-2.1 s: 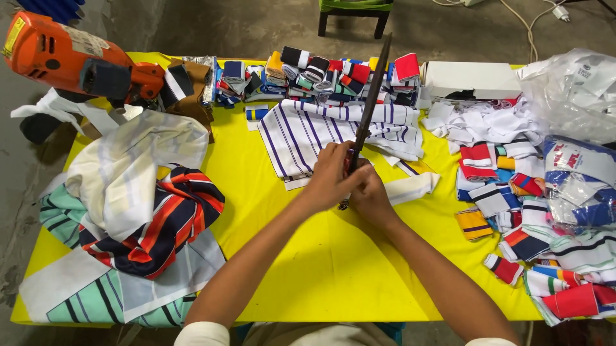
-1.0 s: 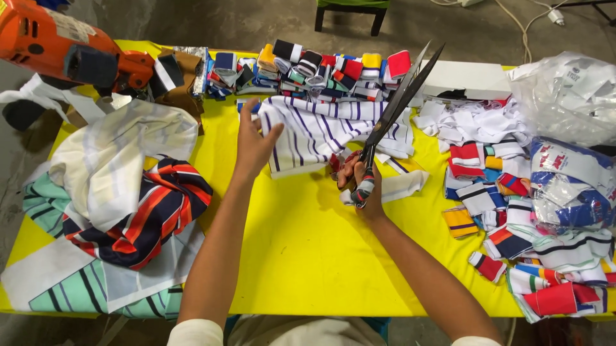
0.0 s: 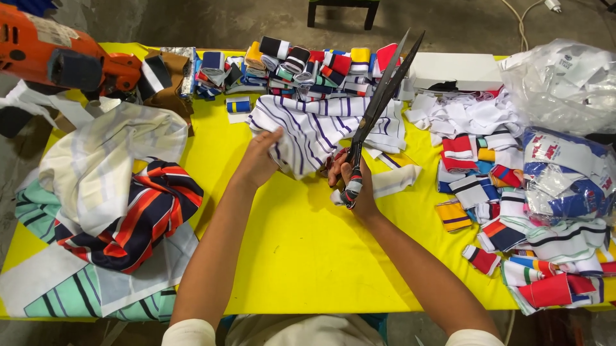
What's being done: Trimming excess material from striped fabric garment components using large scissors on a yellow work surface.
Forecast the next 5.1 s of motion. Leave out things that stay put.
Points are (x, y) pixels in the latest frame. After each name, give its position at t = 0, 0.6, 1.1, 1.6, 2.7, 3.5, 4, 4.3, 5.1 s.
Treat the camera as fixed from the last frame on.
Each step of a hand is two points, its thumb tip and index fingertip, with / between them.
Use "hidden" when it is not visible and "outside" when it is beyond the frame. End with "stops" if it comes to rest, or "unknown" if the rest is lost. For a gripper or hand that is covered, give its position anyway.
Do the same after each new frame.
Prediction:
large black tailor's scissors: (364, 129) (361, 128) (357, 128) (356, 127) (354, 128) (340, 149) (295, 180) stops
white fabric with purple stripes: (321, 130) (320, 131) (317, 130) (318, 131) (317, 129) (307, 91) (316, 78) (315, 85) (306, 98)
left hand: (278, 131)/(282, 133) (284, 140)/(285, 125) (274, 134)/(281, 126) (261, 135)/(269, 131) (253, 122)/(252, 122) (256, 49)/(268, 49) (278, 21)/(282, 12) (274, 36)/(276, 26) (283, 95)/(251, 60)
right hand: (343, 161)/(340, 160) (340, 164)/(338, 161) (338, 167)/(334, 162) (335, 165)/(332, 163) (334, 170)/(331, 163) (333, 196)/(316, 183) (301, 208)/(289, 210) (301, 231)/(287, 222) (303, 212)/(290, 215)

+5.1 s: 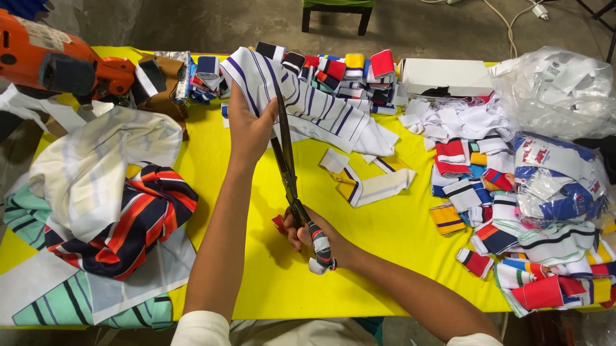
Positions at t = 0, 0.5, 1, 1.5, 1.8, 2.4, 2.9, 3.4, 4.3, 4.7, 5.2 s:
large black tailor's scissors: (291, 183) (296, 180) (302, 177) (298, 176) (298, 175) (297, 175) (300, 176) (305, 173) (301, 164) (304, 167) (300, 172)
white fabric with purple stripes: (303, 104) (303, 109) (315, 120) (313, 121) (313, 121) (309, 114) (308, 114) (315, 116) (307, 110) (303, 105) (303, 104)
left hand: (280, 101)/(248, 66) (267, 94)/(241, 68) (275, 95)/(265, 91) (263, 85)/(264, 94) (259, 90)/(267, 94) (271, 92)/(258, 80) (266, 92)/(249, 76) (287, 105)/(267, 78) (277, 92)/(248, 68) (269, 89)/(245, 63) (272, 94)/(245, 68)
right hand: (300, 218)/(287, 221) (310, 217)/(298, 214) (310, 215)/(298, 209) (311, 218)/(300, 207) (310, 220)/(299, 208) (309, 223)/(298, 207) (311, 226)/(301, 207) (314, 227)/(304, 205) (306, 211)/(299, 200) (320, 189)/(306, 197) (313, 195)/(300, 198)

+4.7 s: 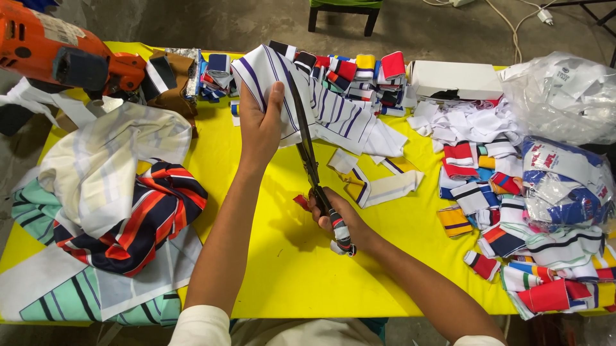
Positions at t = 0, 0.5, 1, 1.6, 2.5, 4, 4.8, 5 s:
left hand: (280, 89)/(257, 63) (284, 94)/(256, 67) (264, 83)/(248, 64) (259, 83)/(244, 62) (273, 86)/(256, 64) (283, 98)/(259, 70) (279, 92)/(256, 68) (278, 94)/(255, 67)
right hand: (326, 190)/(312, 197) (319, 196)/(306, 199) (322, 195)/(309, 201) (317, 223)/(313, 216) (310, 226)/(308, 225) (310, 223)/(309, 217) (317, 221)/(314, 224) (318, 219)/(317, 223)

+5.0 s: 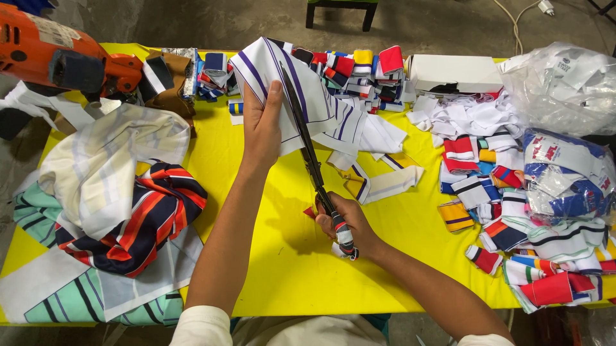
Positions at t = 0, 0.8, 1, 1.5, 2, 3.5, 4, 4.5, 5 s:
large black tailor's scissors: (314, 169) (314, 169) (318, 178) (309, 209) (308, 208) (308, 208) (308, 208) (308, 208) (307, 203)
white fabric with purple stripes: (316, 106) (313, 106) (293, 104) (302, 118) (317, 129) (339, 139) (331, 136) (337, 143) (337, 143)
left hand: (275, 89)/(251, 63) (269, 87)/(257, 61) (223, 73)/(222, 50) (262, 88)/(250, 67) (271, 85)/(275, 101) (290, 124)/(278, 124) (274, 104)/(264, 98) (279, 122)/(272, 124) (283, 124)/(270, 116)
right hand: (317, 215)/(317, 218) (316, 217)/(316, 217) (330, 219)/(339, 209) (348, 233)/(335, 200) (358, 150)/(361, 149) (341, 232)/(330, 212) (354, 225)/(333, 201) (356, 218)/(335, 196) (357, 217)/(340, 200)

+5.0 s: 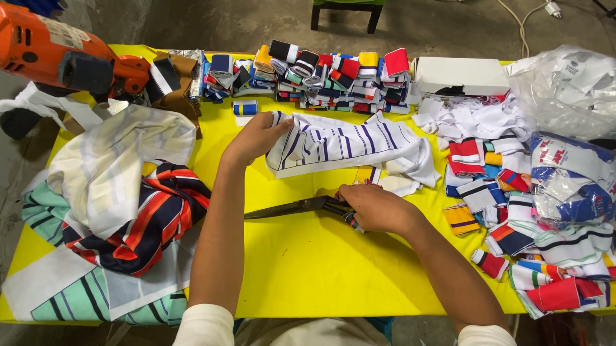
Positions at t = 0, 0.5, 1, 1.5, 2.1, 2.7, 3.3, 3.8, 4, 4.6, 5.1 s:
large black tailor's scissors: (313, 204) (340, 197) (349, 149) (346, 157) (337, 153) (324, 155) (323, 159) (315, 168) stops
white fabric with purple stripes: (344, 144) (336, 132) (296, 113) (295, 113) (309, 122) (320, 123) (326, 129) (321, 126) (324, 125) (324, 125) (320, 120)
left hand: (290, 125)/(277, 117) (273, 89)/(274, 84) (224, 71)/(225, 60) (232, 74)/(227, 57) (274, 78)/(240, 67) (299, 103)/(264, 73) (295, 82)/(292, 81) (264, 87)/(279, 96) (278, 87)/(283, 87) (281, 83)/(280, 91) (277, 85)/(276, 82)
right hand: (362, 218)/(345, 202) (396, 220)/(378, 195) (383, 198)/(366, 191) (376, 200)/(369, 198) (368, 191)/(360, 188) (338, 181)/(334, 192) (335, 189)/(332, 193) (321, 204)/(320, 203) (325, 203)/(318, 209) (319, 222)/(321, 210) (316, 233)/(316, 221)

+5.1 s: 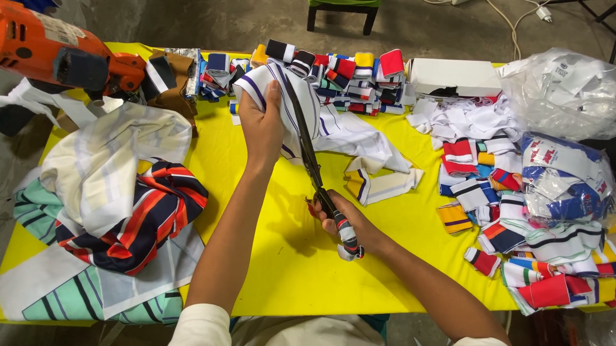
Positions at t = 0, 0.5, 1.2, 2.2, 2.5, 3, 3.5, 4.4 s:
left hand: (273, 84)/(272, 82) (274, 86)/(262, 72) (288, 89)/(273, 81) (306, 96)/(281, 78) (293, 89)/(275, 76) (305, 95)/(279, 77) (272, 88)/(281, 96) (264, 80)/(258, 65)
right hand: (312, 233)/(312, 221) (319, 229)/(317, 226) (326, 210)/(312, 206) (321, 230)/(318, 218) (322, 226)/(318, 214) (322, 224)/(317, 212) (315, 223)/(309, 211) (318, 232)/(317, 205)

